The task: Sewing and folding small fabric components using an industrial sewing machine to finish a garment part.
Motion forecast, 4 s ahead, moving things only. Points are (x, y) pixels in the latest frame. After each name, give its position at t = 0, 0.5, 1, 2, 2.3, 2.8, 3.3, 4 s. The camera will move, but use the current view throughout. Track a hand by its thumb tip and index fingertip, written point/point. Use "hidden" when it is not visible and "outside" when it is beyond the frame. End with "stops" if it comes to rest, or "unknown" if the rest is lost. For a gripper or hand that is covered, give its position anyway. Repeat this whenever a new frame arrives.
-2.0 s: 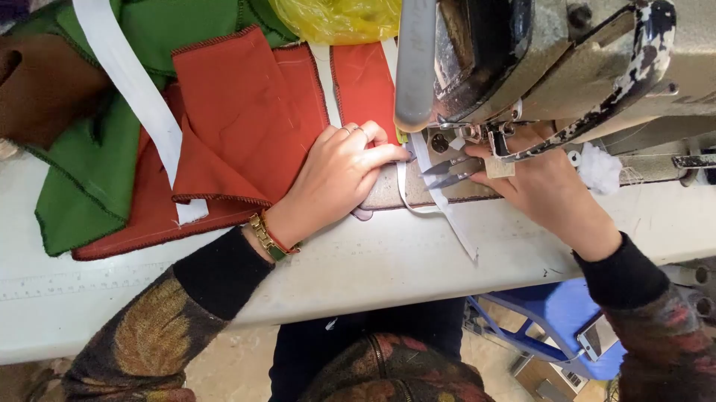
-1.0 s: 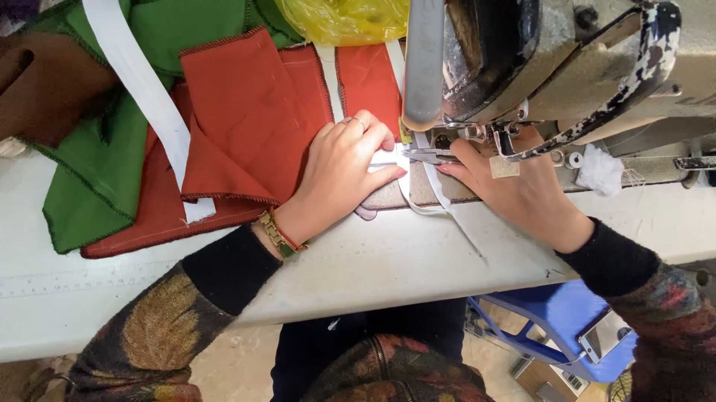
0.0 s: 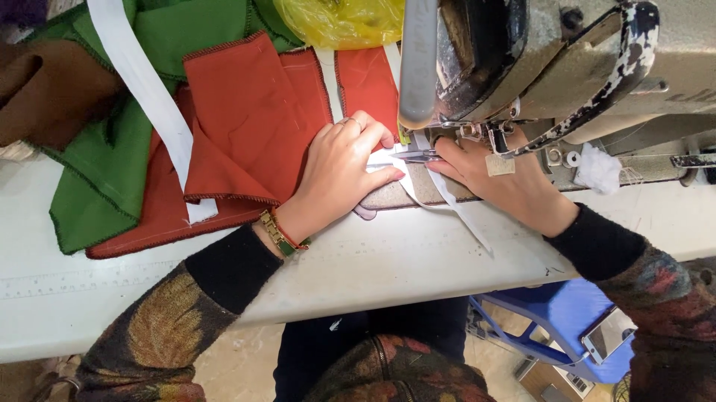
left hand: (400, 176)/(386, 148) (407, 180)/(397, 153) (407, 190)/(404, 153) (405, 192)/(400, 158) (404, 191)/(399, 158) (404, 189)/(399, 156) stops
right hand: (434, 169)/(461, 165) (446, 180)/(438, 139) (432, 191)/(416, 156) (427, 189)/(410, 161) stops

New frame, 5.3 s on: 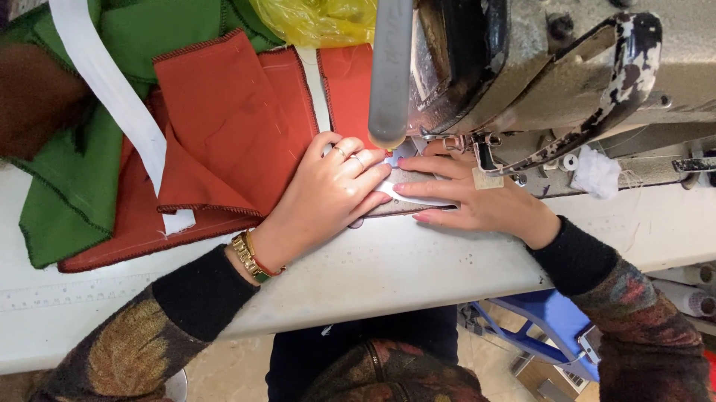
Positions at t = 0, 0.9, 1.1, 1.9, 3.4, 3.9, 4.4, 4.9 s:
metal thread snips: hidden hidden hidden (491, 190) (491, 190) (491, 190) (491, 190) (447, 181)
narrow red fabric piece with white zipper: (350, 95) (349, 96) (354, 95) (427, 134) (413, 229) (407, 244) (404, 260) (416, 256)
left hand: (389, 189)/(384, 170) (389, 190)/(385, 158) (391, 191)/(385, 156) (375, 206)/(371, 201) (390, 309)/(400, 260) (389, 342)/(383, 287) (374, 250)/(375, 246) (378, 224)/(386, 194)
right hand: (416, 216)/(395, 194) (417, 214)/(396, 190) (431, 175)/(419, 158) (504, 123)/(499, 137) unknown

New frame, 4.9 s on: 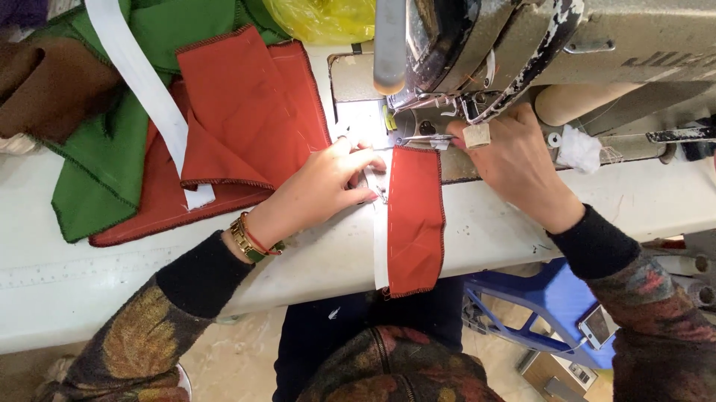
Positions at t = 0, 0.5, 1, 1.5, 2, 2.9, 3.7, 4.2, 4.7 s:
metal thread snips: (434, 141) (417, 140) (451, 145) (415, 231) (374, 206) (389, 192) (390, 176) (420, 169) (425, 166)
narrow red fabric piece with white zipper: (412, 221) (414, 220) (414, 219) (395, 207) (396, 238) (396, 235) (397, 239) (396, 235) (387, 235)
left hand: (376, 194)/(382, 167) (379, 194)/(381, 149) (367, 164)/(348, 158) (376, 195)/(352, 149) (382, 232)/(336, 173) (372, 230)/(350, 173) (373, 230)/(352, 183) (389, 166)/(380, 148) (380, 171)/(382, 158)
right hand: (454, 139)/(459, 128) (433, 145)/(441, 126) (459, 165)/(473, 150) (412, 236)/(397, 199) (374, 219)/(374, 199) (393, 186)/(399, 183) (395, 171)/(400, 170) (405, 172)/(414, 165) (405, 169)/(410, 164)

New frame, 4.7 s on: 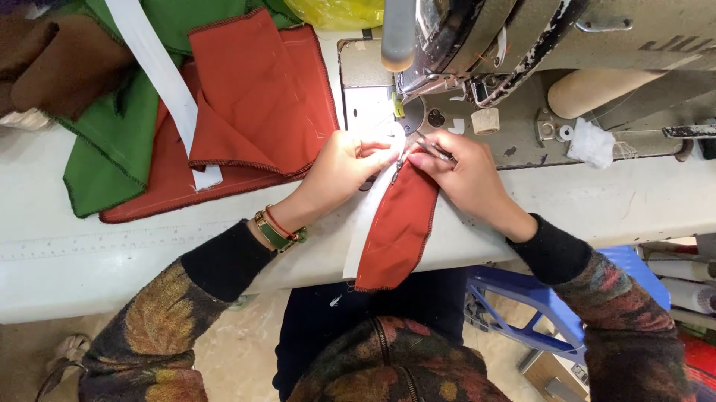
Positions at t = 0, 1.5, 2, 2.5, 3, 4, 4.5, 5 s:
metal thread snips: (434, 151) (416, 155) (408, 157) (404, 158) (403, 154) (406, 152) (409, 141) (474, 143)
narrow red fabric piece with white zipper: (394, 223) (406, 226) (397, 225) (393, 227) (389, 224) (382, 220) stops
left hand: (389, 159)/(391, 147) (399, 166)/(403, 161) (398, 165)/(402, 160) (398, 167)/(398, 163) (397, 162)/(399, 161) (399, 158)/(402, 161) (398, 155)/(402, 161) (390, 154)/(391, 142)
right hand: (414, 157)/(419, 153) (430, 156)/(444, 181) (421, 151)/(435, 184) (417, 158)/(430, 185) (417, 154)/(429, 180) (414, 149)/(422, 179) (415, 146)/(434, 175) (474, 152)/(500, 143)

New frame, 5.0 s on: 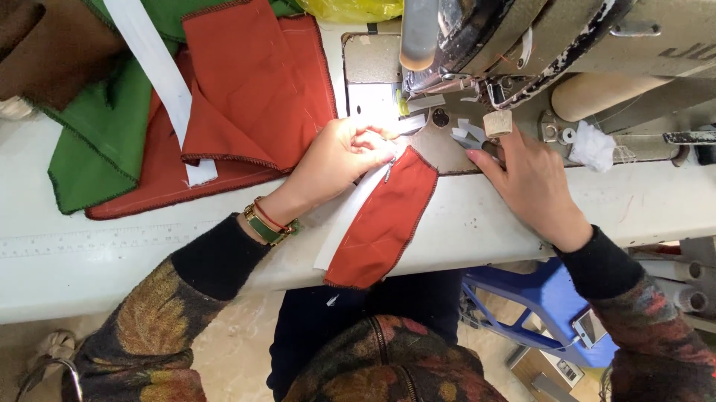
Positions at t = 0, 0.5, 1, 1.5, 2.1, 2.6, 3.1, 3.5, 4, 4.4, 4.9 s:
metal thread snips: (477, 143) (480, 145) (509, 145) stops
narrow red fabric piece with white zipper: (378, 218) (382, 215) (412, 204) (425, 208) (422, 210) (426, 208) (428, 208) (428, 208) (423, 213) (427, 210) (429, 211)
medium red fabric piece with folded edge: (239, 85) (239, 85) (239, 85) (239, 85) (239, 85) (236, 89) (242, 87) (261, 112) (278, 131) stops
large red fabric panel with chalk lines: (213, 131) (213, 131) (213, 131) (213, 131) (213, 131) (207, 128) (204, 132) (217, 142) (234, 153) stops
left hand: (392, 152)/(392, 140) (377, 165)/(386, 140) (413, 242)/(394, 196) (362, 158)/(364, 151) (379, 149)/(385, 137) (295, 138)/(288, 145) (286, 136)/(277, 138) (311, 167)/(299, 171) (365, 156)/(388, 150) (369, 164)/(392, 149) (369, 164)/(395, 146)
right hand: (475, 151)/(501, 144) (461, 173)/(465, 151) (419, 218)/(412, 185) (409, 187)/(407, 172) (386, 158)/(385, 157) (401, 146)/(396, 132) (416, 86)/(433, 83) (454, 110)/(463, 84) (389, 171)/(389, 163) (399, 159)/(398, 151) (398, 163)/(402, 164)

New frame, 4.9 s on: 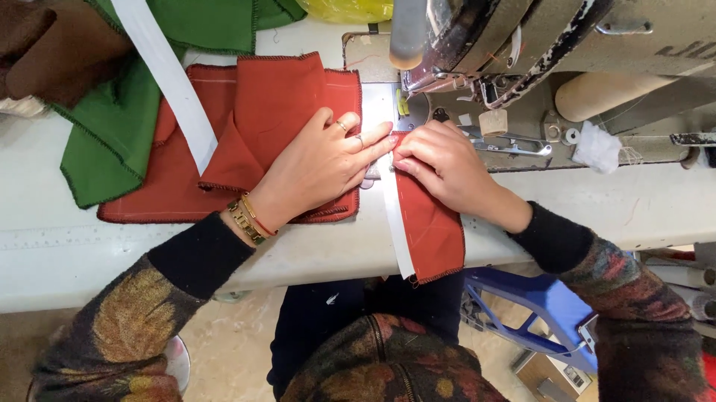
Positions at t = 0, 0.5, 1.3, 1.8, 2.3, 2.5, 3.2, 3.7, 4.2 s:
narrow red fabric piece with white zipper: (426, 209) (423, 206) (423, 197) (420, 201) (426, 206) (433, 187) (423, 186) (419, 200) (420, 199)
medium red fabric piece with folded edge: (276, 128) (276, 128) (291, 146) (294, 164) (339, 232) (377, 221) (343, 211) (334, 202) (337, 200)
large red fabric panel with chalk lines: (235, 148) (235, 148) (243, 162) (244, 153) stops
left hand: (367, 162)/(393, 144) (370, 159)/(394, 131) (359, 182)/(350, 156) (322, 96)/(311, 71) (373, 160)/(358, 171) (368, 132)/(365, 119) (371, 137)/(374, 117) (380, 125)/(370, 124) (386, 124)/(379, 118)
right hand: (395, 160)/(400, 161) (401, 180)/(400, 168) (401, 172)/(393, 152) (396, 190)/(389, 167) (401, 180)/(395, 163) (404, 181)/(399, 167) (401, 211)/(400, 216) (393, 196)/(388, 190) (394, 191)/(399, 163)

